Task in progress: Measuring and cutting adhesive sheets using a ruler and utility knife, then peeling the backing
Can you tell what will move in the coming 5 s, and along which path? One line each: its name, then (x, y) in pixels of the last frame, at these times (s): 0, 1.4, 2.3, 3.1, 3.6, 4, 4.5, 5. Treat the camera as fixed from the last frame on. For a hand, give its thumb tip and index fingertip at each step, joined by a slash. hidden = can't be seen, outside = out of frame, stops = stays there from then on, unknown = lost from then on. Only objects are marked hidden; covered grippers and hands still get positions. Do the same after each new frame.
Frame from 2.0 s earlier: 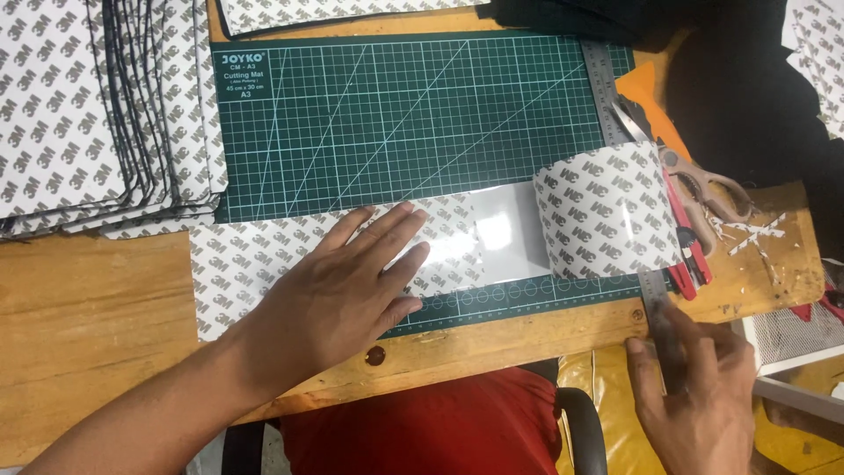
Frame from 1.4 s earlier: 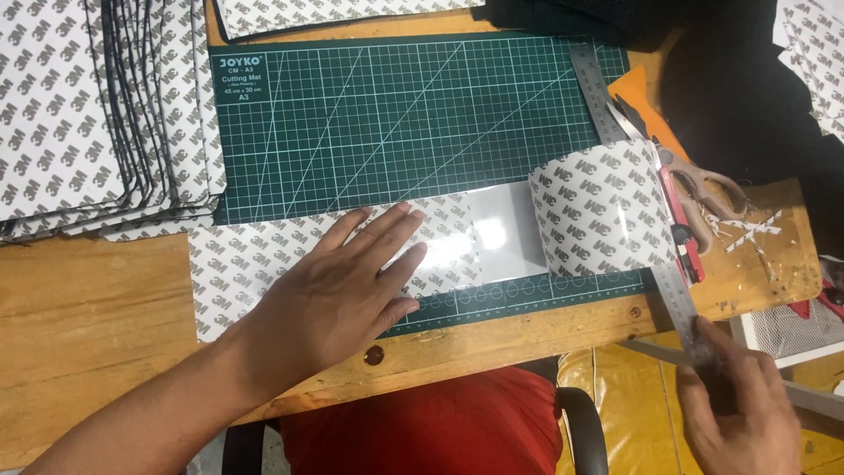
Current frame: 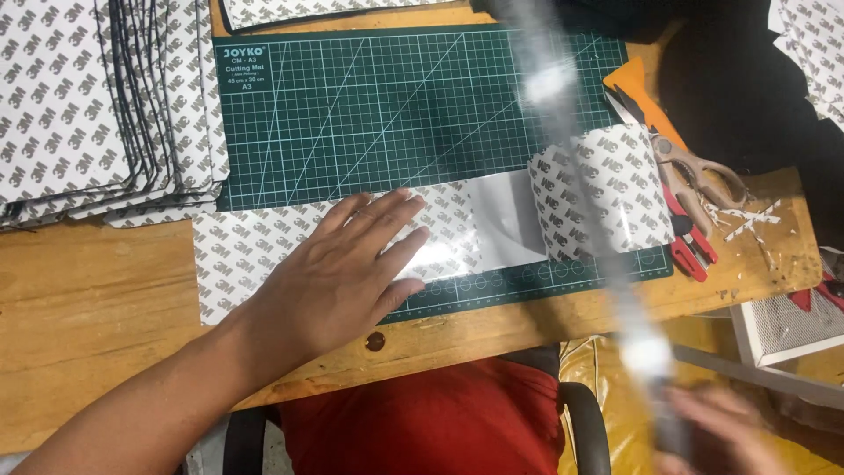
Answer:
steel ruler: (593, 211) (447, 278) (452, 263) (452, 265) (459, 264) (461, 261) stops
left hand: (417, 289)/(425, 234) (456, 271)/(450, 200) (466, 275)/(457, 201) (457, 278)/(457, 212) (464, 284)/(461, 208) (466, 282)/(463, 207) (469, 282)/(464, 207) (472, 284)/(468, 209)
right hand: (659, 460)/(669, 388) (626, 237)/(655, 188) (631, 240)/(657, 186) (625, 235)/(658, 190) (626, 238)/(658, 192) (618, 230)/(662, 185) (633, 231)/(660, 184) (625, 232)/(660, 189)

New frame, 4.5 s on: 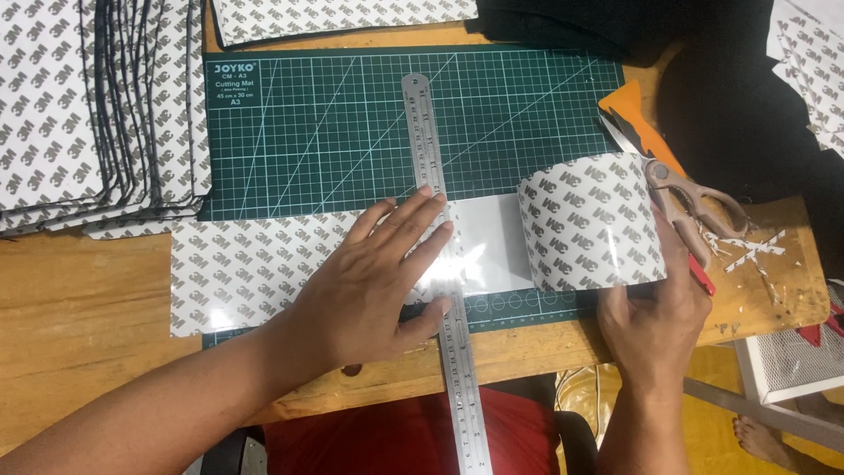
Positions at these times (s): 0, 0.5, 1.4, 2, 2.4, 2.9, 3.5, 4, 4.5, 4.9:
steel ruler: (447, 281) (446, 278) (453, 276) (453, 275) (453, 275) (451, 273) (445, 266) (450, 261) stops
roll of 3M adhesive tape: (591, 222) (593, 223) (592, 224) (592, 223) (593, 225) (591, 220) (583, 204) (589, 197) stops
strip of 3M adhesive sheet: (313, 269) (313, 269) (313, 269) (313, 269) (313, 269) (314, 264) (310, 252) (315, 247) stops
left hand: (452, 306)/(450, 227) (455, 307)/(454, 229) (460, 308)/(458, 226) (458, 306)/(458, 226) (456, 303)/(457, 226) (455, 301)/(455, 222) (449, 289)/(449, 211) (455, 286)/(454, 204) stops
right hand: (628, 256)/(655, 209) (620, 257)/(656, 214) (625, 265)/(656, 215) (621, 256)/(660, 211) (628, 264)/(655, 214) (623, 255)/(655, 208) (613, 233)/(645, 196) (620, 232)/(652, 185) stops

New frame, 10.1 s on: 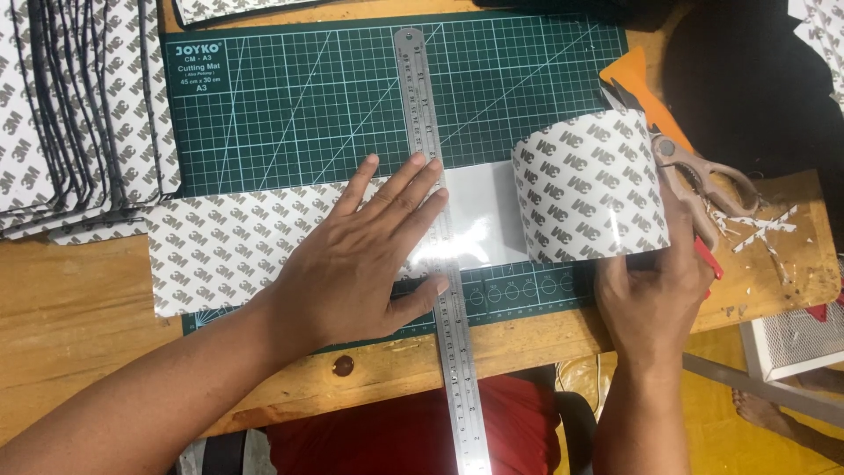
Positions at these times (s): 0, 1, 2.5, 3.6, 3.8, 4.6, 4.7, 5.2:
red utility knife: (705, 256) (705, 256) (705, 256) (705, 256) (705, 256) (705, 256) (676, 228) (725, 219)
right hand: (617, 222)/(658, 176) (616, 220)/(658, 174) (622, 222)/(657, 175) (629, 238)/(662, 182) (625, 235)/(663, 179) (663, 259)/(695, 217) (650, 258)/(692, 211) (704, 243)/(754, 244)

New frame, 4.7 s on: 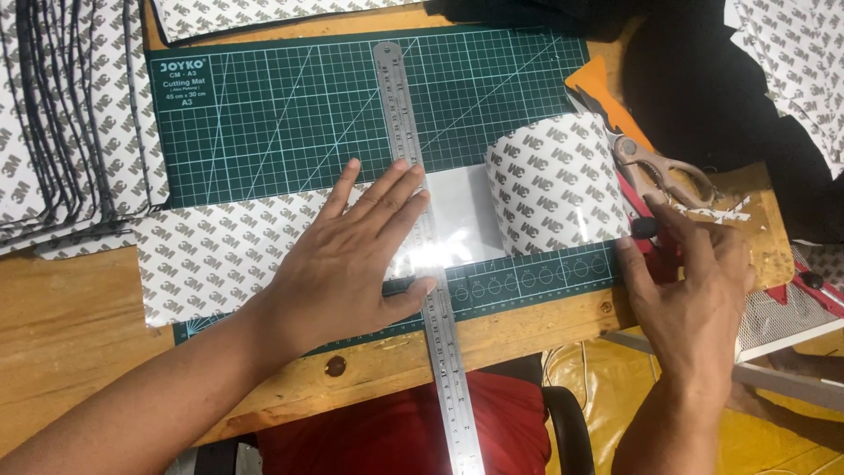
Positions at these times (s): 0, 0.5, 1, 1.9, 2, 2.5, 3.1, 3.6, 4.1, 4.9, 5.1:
red utility knife: (641, 218) (684, 208) (508, 288) (445, 237) (444, 237) (442, 237) (441, 236) (441, 236) (436, 235) stops
right hand: (621, 248)/(656, 203) (668, 233)/(712, 231) (504, 356)/(538, 271) (443, 291)/(468, 219) (443, 291)/(467, 219) (443, 290)/(466, 221) (442, 290)/(467, 220) (441, 289)/(466, 220) (436, 290)/(461, 221) (430, 288)/(450, 217) (431, 289)/(448, 216)

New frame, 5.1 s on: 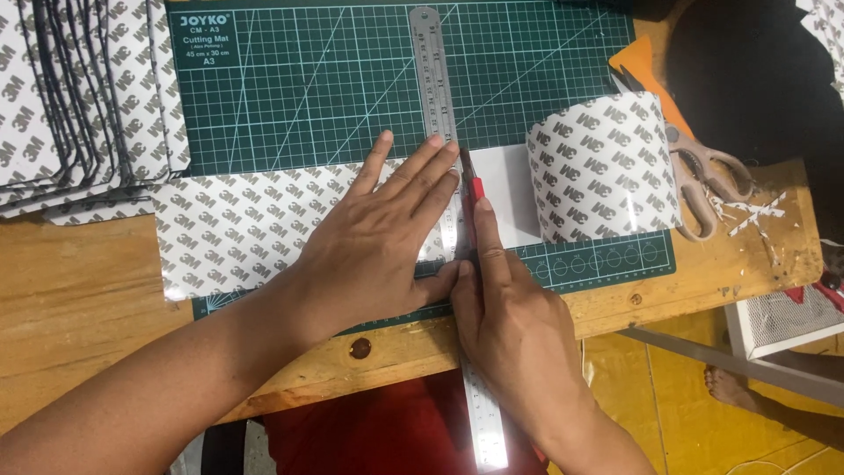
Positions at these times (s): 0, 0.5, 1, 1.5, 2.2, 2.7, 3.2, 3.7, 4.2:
red utility knife: (473, 218) (474, 223) (475, 239) (479, 261) (493, 320) (550, 368) (746, 198) (680, 152) (684, 131)
left hand: (467, 265)/(457, 172) (470, 270)/(456, 174) (469, 269)/(456, 171) (472, 268)/(456, 170) (469, 268)/(458, 171) (468, 269)/(459, 168) (456, 265)/(447, 169) (433, 232)/(428, 162) (373, 230)/(350, 131)
right hand: (462, 275)/(484, 200) (462, 281)/(486, 205) (462, 296)/(484, 223) (468, 323)/(494, 248) (480, 386)/(502, 318) (548, 429)/(572, 358) (713, 226)/(795, 176) (678, 179)/(697, 130) (650, 249)/(784, 196)

